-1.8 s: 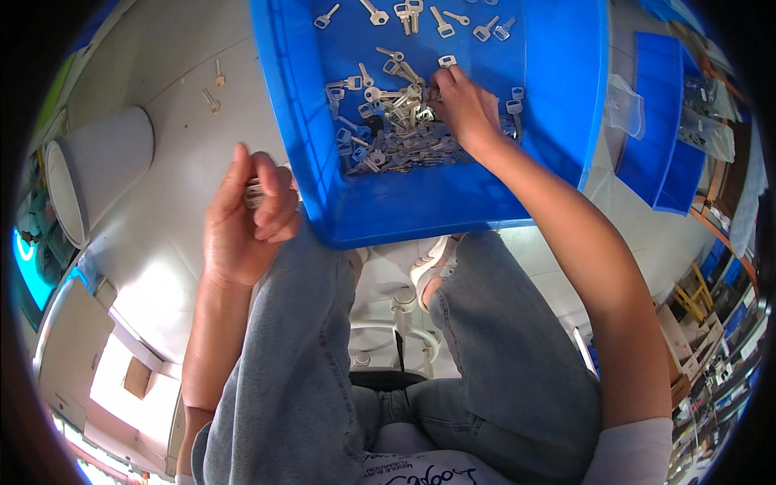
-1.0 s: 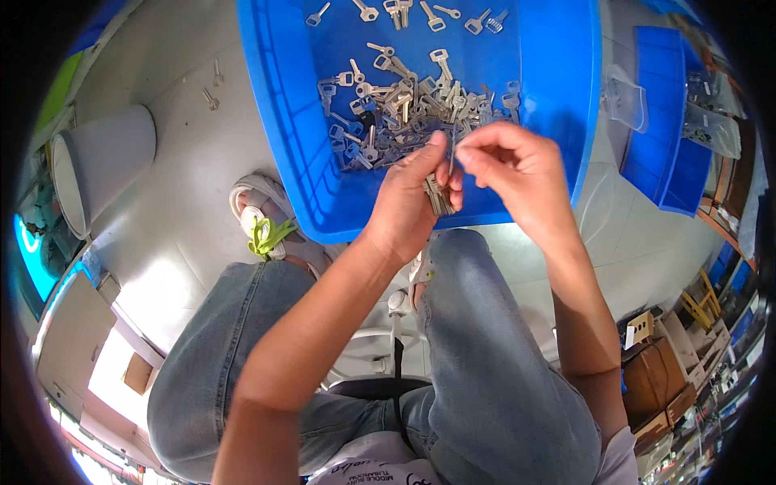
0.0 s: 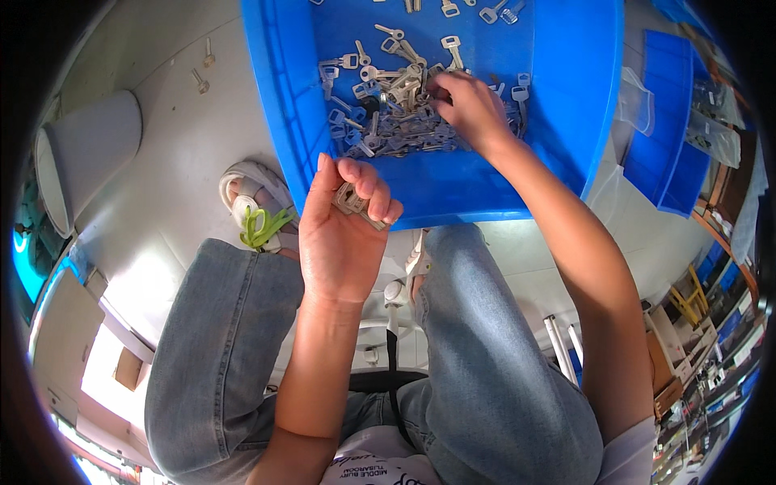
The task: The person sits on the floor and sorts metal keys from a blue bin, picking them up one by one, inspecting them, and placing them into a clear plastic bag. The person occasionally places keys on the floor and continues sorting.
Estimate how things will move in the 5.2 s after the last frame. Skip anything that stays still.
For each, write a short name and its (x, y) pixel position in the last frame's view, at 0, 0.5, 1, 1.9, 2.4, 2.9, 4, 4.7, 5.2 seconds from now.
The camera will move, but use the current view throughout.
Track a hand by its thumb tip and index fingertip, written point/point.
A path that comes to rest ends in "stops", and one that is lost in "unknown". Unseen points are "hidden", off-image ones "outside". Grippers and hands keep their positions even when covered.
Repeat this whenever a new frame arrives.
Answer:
bunch of silver keys: (356, 204) (345, 167) (398, 133) (329, 152) (364, 124) (270, 156) (401, 137) (327, 130) (284, 154)
left hand: (321, 159)/(345, 179) (303, 121)/(330, 134) (347, 91)/(403, 87) (314, 98)/(343, 82) (332, 87)/(366, 83) (242, 93)/(272, 128) (376, 96)/(412, 97) (280, 89)/(314, 67) (244, 109)/(270, 81)
right hand: (435, 101)/(435, 90) (435, 91)/(430, 82) (453, 98)/(452, 101) (451, 119)/(442, 110) (437, 111)/(442, 106) (445, 133)/(439, 117) (472, 101)/(471, 94) (461, 114)/(464, 110) (398, 131)/(386, 122)

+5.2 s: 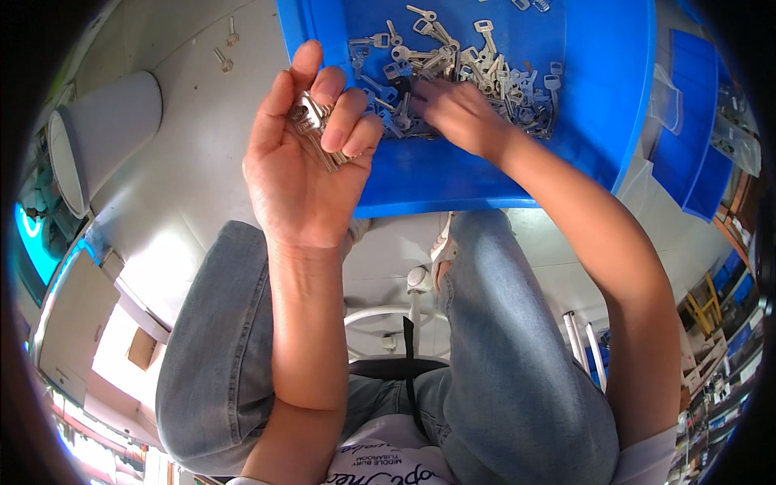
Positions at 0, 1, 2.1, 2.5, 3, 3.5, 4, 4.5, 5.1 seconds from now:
bunch of silver keys: (318, 126) (443, 118) (482, 119) (493, 129) (510, 133) (508, 132) (491, 121) (472, 125) (403, 111)
silver square-headed key: hidden hidden (516, 117) (536, 140) hidden hidden hidden hidden hidden
left hand: (276, 80)/(306, 49) (412, 78)/(460, 84) (458, 73)/(501, 68) (488, 79)/(523, 80) (483, 74)/(536, 79) (494, 77)/(530, 77) (472, 73)/(517, 65) (451, 64)/(495, 81) (370, 52)/(418, 82)
right hand: (430, 114)/(417, 105) (494, 94)/(480, 95) (540, 107)/(538, 96) (536, 103)/(536, 100) (555, 138)/(557, 107) (523, 167)/(524, 81) (529, 152)/(531, 87) (542, 130)/(550, 84) (574, 97)/(572, 79)

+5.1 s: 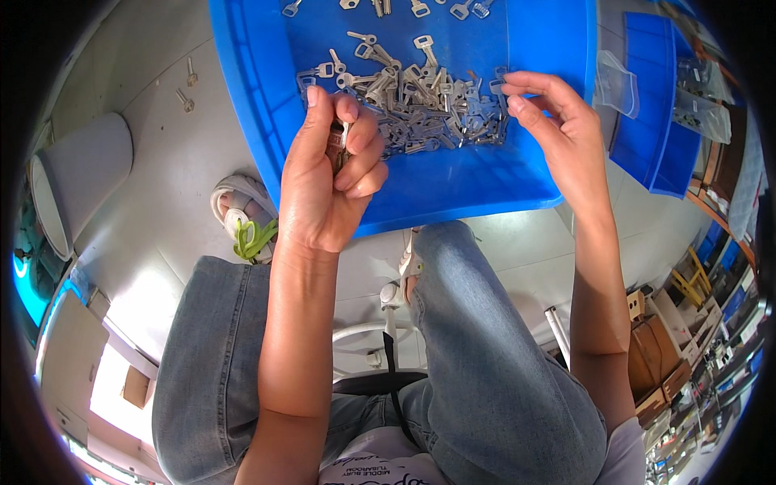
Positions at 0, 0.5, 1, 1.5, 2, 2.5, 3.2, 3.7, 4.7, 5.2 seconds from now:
bunch of silver keys: (338, 143) (323, 151) (336, 159) (332, 165) (355, 163) (411, 164) (436, 189) (522, 253) hidden hidden
left hand: (304, 91)/(349, 114) (303, 94)/(325, 112) (326, 117)/(349, 93) (329, 117)/(349, 98) (349, 115)/(370, 94) (396, 110)/(435, 108) (384, 112)/(471, 136) (547, 270)/(543, 220) outside/(354, 477) outside
right hand: (512, 101)/(509, 83) (507, 107)/(508, 94) (498, 131)/(494, 126) (479, 121)/(476, 121) (484, 108)/(487, 110) (482, 129)/(469, 121) (556, 164)/(525, 132) (546, 204)/(494, 174) (572, 171)/(569, 165) (584, 193)/(586, 182)

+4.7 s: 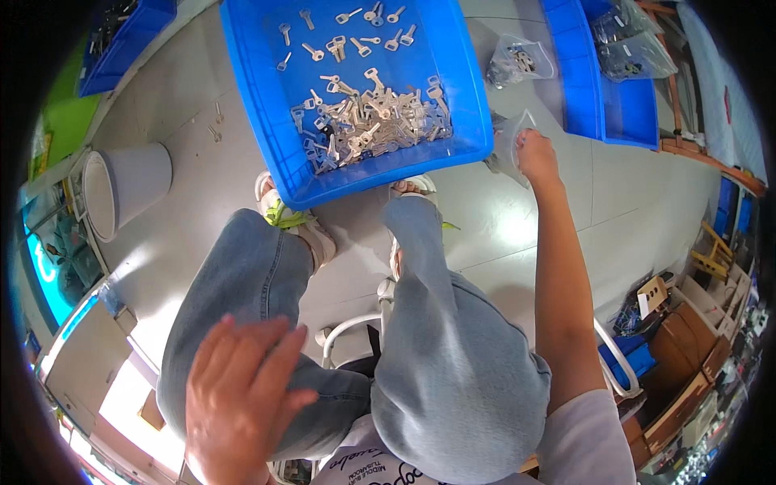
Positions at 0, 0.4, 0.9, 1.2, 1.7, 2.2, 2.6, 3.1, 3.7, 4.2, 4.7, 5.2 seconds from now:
silver key with open square head: (375, 80) (375, 80) (375, 80) (375, 80) (375, 80) (375, 80) (375, 80) (375, 80) (375, 80) (376, 77) (356, 49) (531, 43)
left hand: (324, 394)/(284, 333) (287, 401)/(272, 340) (274, 374)/(273, 320) (273, 367)/(273, 314) (293, 385)/(272, 330) (282, 381)/(267, 334) (161, 302)/(154, 258) (112, 288)/(121, 242) (264, 199)/(281, 196) (259, 192)/(275, 187) (272, 178)/(292, 178) (261, 178)/(276, 178)
right hand: (522, 145)/(521, 143) (538, 160)/(537, 151) (528, 160)/(523, 150) (520, 155)/(518, 146) (531, 155)/(535, 143) (597, 178)/(601, 151) (613, 431)/(638, 380) (508, 210)/(507, 187) (397, 92)/(406, 87) (380, 86)/(387, 87) (365, 73)/(366, 62) (543, 61)/(540, 59)

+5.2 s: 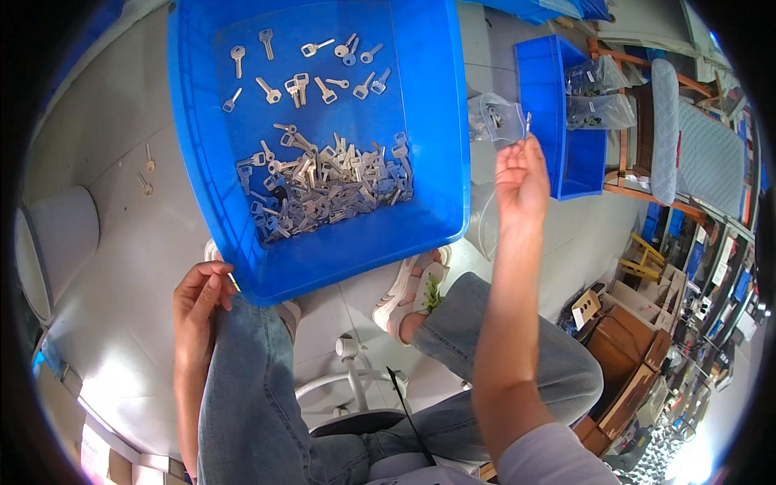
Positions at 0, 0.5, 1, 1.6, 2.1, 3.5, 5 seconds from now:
silver key with wide open head: hidden hidden hidden hidden (299, 141) (245, 125) (146, 256)
left hand: (217, 275)/(231, 270) (204, 269)/(218, 267) (284, 319)/(287, 314) (280, 312)/(286, 306) (275, 309)/(283, 302) (232, 276)/(241, 263) (158, 242)/(176, 240)
right hand: (531, 141)/(527, 137) (462, 173)/(467, 159) (364, 171)/(381, 161) (315, 153)/(320, 147) (305, 145)/(308, 138) (269, 138)/(269, 131) (274, 157)/(279, 151)

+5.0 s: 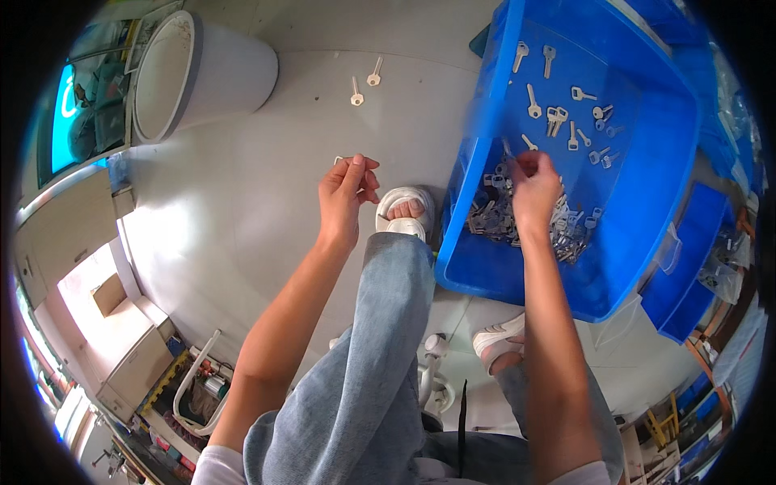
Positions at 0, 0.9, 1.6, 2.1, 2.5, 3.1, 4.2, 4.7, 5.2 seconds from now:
silver key with wide open head: (341, 161) (355, 173) (355, 177) (355, 177) (355, 177) (355, 177) (355, 177) (351, 188) (333, 213)
silver key with angular head: (520, 56) (520, 56) hidden hidden (442, 110) (392, 65) (408, 59) stops
silver round-headed key: (356, 92) (356, 92) (366, 82) (380, 69) (380, 69) hidden hidden hidden hidden
silver key with rectangular head: hidden hidden hidden hidden (574, 116) (574, 116) (555, 115) (573, 160) (332, 213)
left hand: (359, 156)/(376, 167) (353, 160)/(358, 157) (359, 94)/(356, 84) (362, 102)/(362, 91) (388, 111)/(432, 113) (379, 72)/(381, 57) (325, 195)/(323, 188) (363, 188)/(353, 186) (348, 222)/(353, 216)
right hand: (513, 163)/(520, 160) (528, 89)/(532, 85) (523, 55)/(526, 49) (524, 55)/(525, 49) (434, 123)/(458, 94) (554, 207)/(559, 198) (554, 119)/(565, 117) (590, 172)/(596, 167) (352, 219)/(345, 210)

